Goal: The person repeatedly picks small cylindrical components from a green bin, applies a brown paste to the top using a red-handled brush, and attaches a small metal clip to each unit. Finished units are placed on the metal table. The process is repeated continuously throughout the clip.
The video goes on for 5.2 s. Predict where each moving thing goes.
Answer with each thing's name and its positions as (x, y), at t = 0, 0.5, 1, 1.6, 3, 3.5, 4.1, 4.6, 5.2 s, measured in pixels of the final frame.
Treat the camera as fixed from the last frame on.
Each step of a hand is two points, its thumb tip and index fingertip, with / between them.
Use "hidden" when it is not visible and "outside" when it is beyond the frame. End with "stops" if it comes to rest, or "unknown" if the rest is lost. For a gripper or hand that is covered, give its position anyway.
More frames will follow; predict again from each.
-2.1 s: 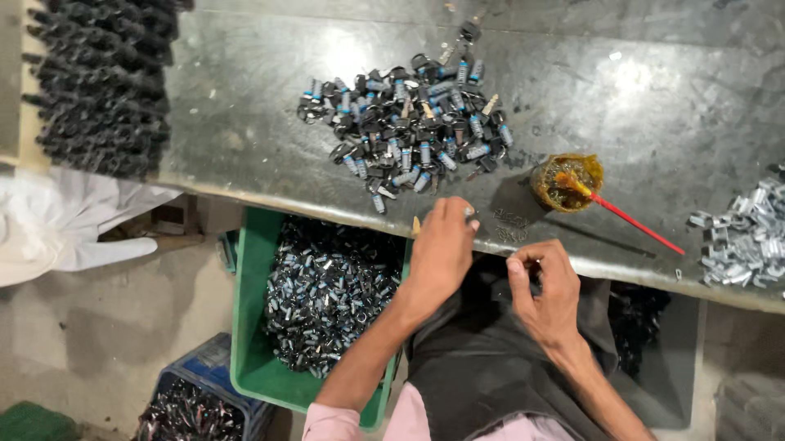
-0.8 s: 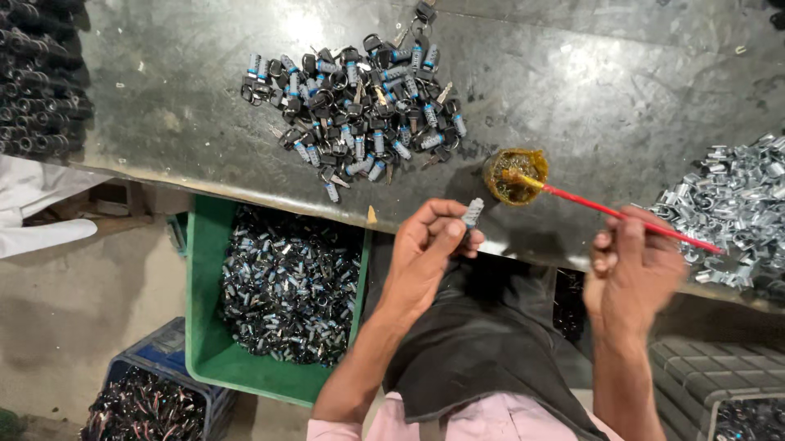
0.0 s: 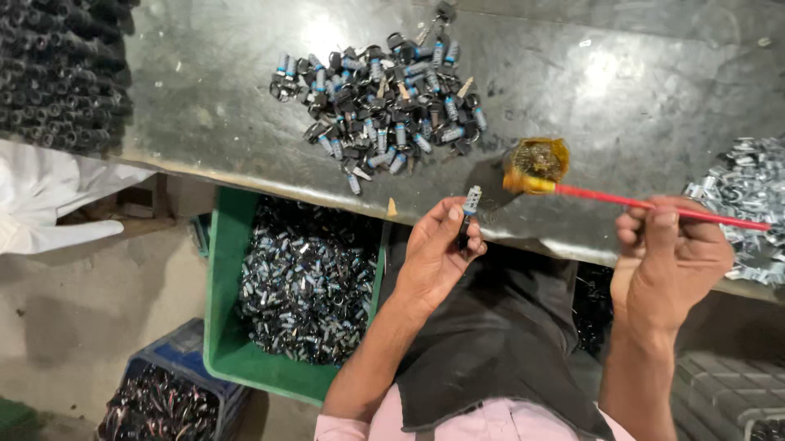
red-handled brush: (640, 205) (639, 189) (595, 192) (595, 192) (595, 192) (637, 203) (639, 197) (598, 188) (598, 188)
grey and blue lock cylinder with key: (470, 206) (447, 226) hidden hidden hidden hidden hidden hidden hidden
grey and blue lock cylinder with key: (397, 163) (397, 163) (397, 163) (456, 229) (477, 249) (486, 209) (491, 200) hidden hidden
grey and blue lock cylinder with key: (379, 159) (379, 159) (379, 159) (379, 159) (379, 159) (379, 159) (379, 159) (379, 159) (324, 172)
left hand: (457, 211)/(470, 206) (433, 233)/(449, 221) (396, 195)/(386, 183) (445, 229)/(458, 224) (466, 257)/(476, 246) (470, 218)/(479, 209) (470, 208)/(487, 203) (347, 233)/(344, 219) (330, 178)/(344, 166)
right hand: (660, 207)/(649, 211) (616, 209)/(599, 207) (452, 240)/(452, 211) (494, 242)/(499, 237) (489, 260)/(497, 251) (639, 206)/(637, 198) (642, 202)/(633, 196) (426, 213)/(421, 183) (405, 209)/(413, 169)

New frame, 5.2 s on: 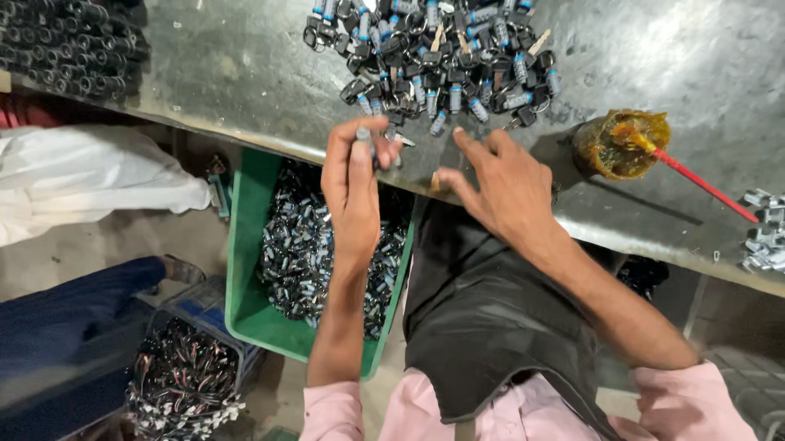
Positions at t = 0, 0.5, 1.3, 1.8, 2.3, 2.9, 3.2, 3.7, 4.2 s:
red-handled brush: (691, 176) (691, 176) (691, 176) (729, 205) (744, 192) (696, 166) stops
grey and blue lock cylinder with key: (364, 138) (459, 224) (497, 245) (551, 180) (565, 183) hidden hidden hidden hidden
grey and blue lock cylinder with key: (438, 123) (438, 123) (438, 123) (438, 123) (438, 123) (438, 123) (431, 125) (415, 145) (495, 226)
left hand: (369, 146)/(385, 132) (453, 229)/(460, 211) (483, 246)/(500, 235) (530, 187)/(543, 180) (534, 190)/(554, 186) (429, 156)/(409, 149) (430, 119)/(416, 118) (422, 144)/(422, 140) (516, 233)/(513, 236)
right hand: (445, 184)/(458, 140) (486, 232)/(490, 223) (511, 255)/(534, 237) (754, 228)/(750, 222) (769, 204)/(747, 205) (512, 206)/(516, 179) (494, 221)/(502, 188) (522, 239)/(529, 229) (521, 245)/(529, 235)

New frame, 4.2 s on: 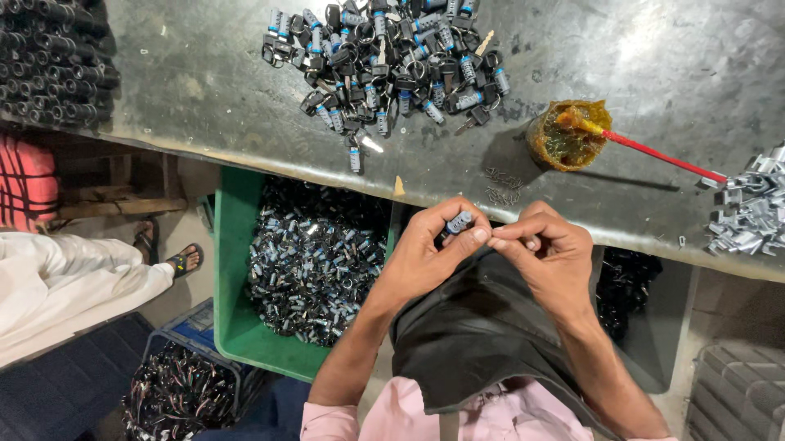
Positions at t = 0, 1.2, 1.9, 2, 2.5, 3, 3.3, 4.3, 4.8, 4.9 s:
red-handled brush: (648, 149) (648, 149) (689, 183) (678, 196) (642, 166) (642, 166) (642, 166) (656, 166) (694, 190) (684, 163)
grey and blue lock cylinder with key: (457, 224) (493, 240) (520, 167) (520, 169) (422, 256) hidden hidden hidden hidden hidden
grey and blue lock cylinder with key: (432, 111) (432, 111) (432, 111) (432, 111) (432, 111) (421, 126) (415, 133) (498, 196) (523, 164) (511, 183)
left hand: (484, 230)/(482, 234) (480, 242)/(496, 232) (498, 173)/(514, 169) (497, 173)/(514, 170) (409, 255)/(430, 234) (436, 109)/(440, 94) (419, 140)/(410, 127) (482, 207)/(491, 194) (502, 171)/(517, 166) (486, 191)/(513, 177)
right hand: (495, 243)/(501, 233) (505, 250)/(526, 232) (732, 210)/(729, 203) (726, 208)/(717, 208) (521, 232)/(518, 210) (438, 216)/(441, 183) (459, 218)/(461, 209) (678, 190)/(675, 172) (711, 192)/(698, 185) (675, 178)/(655, 173)

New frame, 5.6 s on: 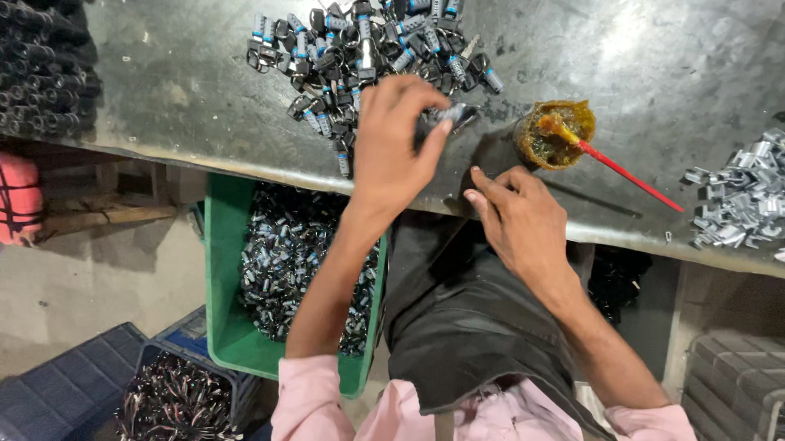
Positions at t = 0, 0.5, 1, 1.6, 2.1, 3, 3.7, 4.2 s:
red-handled brush: (617, 169) (617, 169) (617, 169) (617, 169) (617, 169) (671, 195) (624, 168) (624, 168)
grey and blue lock cylinder with key: (449, 115) (407, 209) (471, 227) (481, 234) (484, 235) (508, 170) hidden hidden
grey and blue lock cylinder with key: (431, 106) (431, 106) (431, 106) (431, 106) (431, 106) (431, 106) (431, 106) (374, 117)
left hand: (444, 130)/(437, 111) (408, 210)/(427, 205) (462, 238)/(471, 223) (470, 241)/(484, 228) (473, 242)/(488, 230) (488, 174)/(504, 168) (412, 175)/(420, 160) (392, 127)/(388, 123)
right hand: (469, 199)/(472, 172) (455, 221)/(453, 200) (482, 236)/(490, 232) (493, 242)/(502, 235) (499, 240)/(508, 236) (707, 200)/(700, 199) (487, 224)/(485, 200) (461, 225)/(461, 195)

